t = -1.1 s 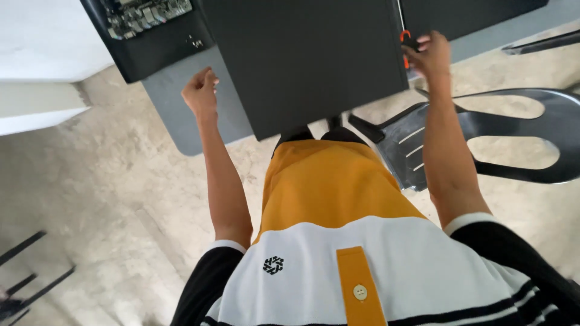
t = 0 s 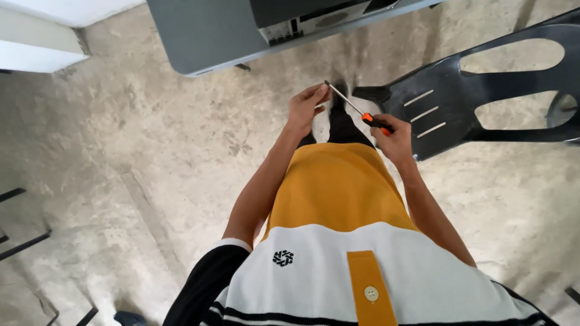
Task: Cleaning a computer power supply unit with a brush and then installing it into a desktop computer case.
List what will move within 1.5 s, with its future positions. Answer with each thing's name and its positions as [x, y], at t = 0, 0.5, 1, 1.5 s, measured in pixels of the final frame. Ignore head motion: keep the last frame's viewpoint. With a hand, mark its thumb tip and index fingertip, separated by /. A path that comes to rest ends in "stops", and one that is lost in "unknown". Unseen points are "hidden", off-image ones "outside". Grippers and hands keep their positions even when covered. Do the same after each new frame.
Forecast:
orange and black screwdriver: [365, 117] [384, 118] [407, 102] [413, 73]
small screw: [326, 82] [346, 86] [366, 73] [396, 14]
left hand: [327, 85]/[326, 85] [344, 79]/[345, 83] [366, 64]/[363, 66] [396, 8]/[398, 10]
right hand: [373, 130]/[373, 118] [391, 133]/[391, 125] [416, 113]/[413, 110] [409, 90]/[414, 98]

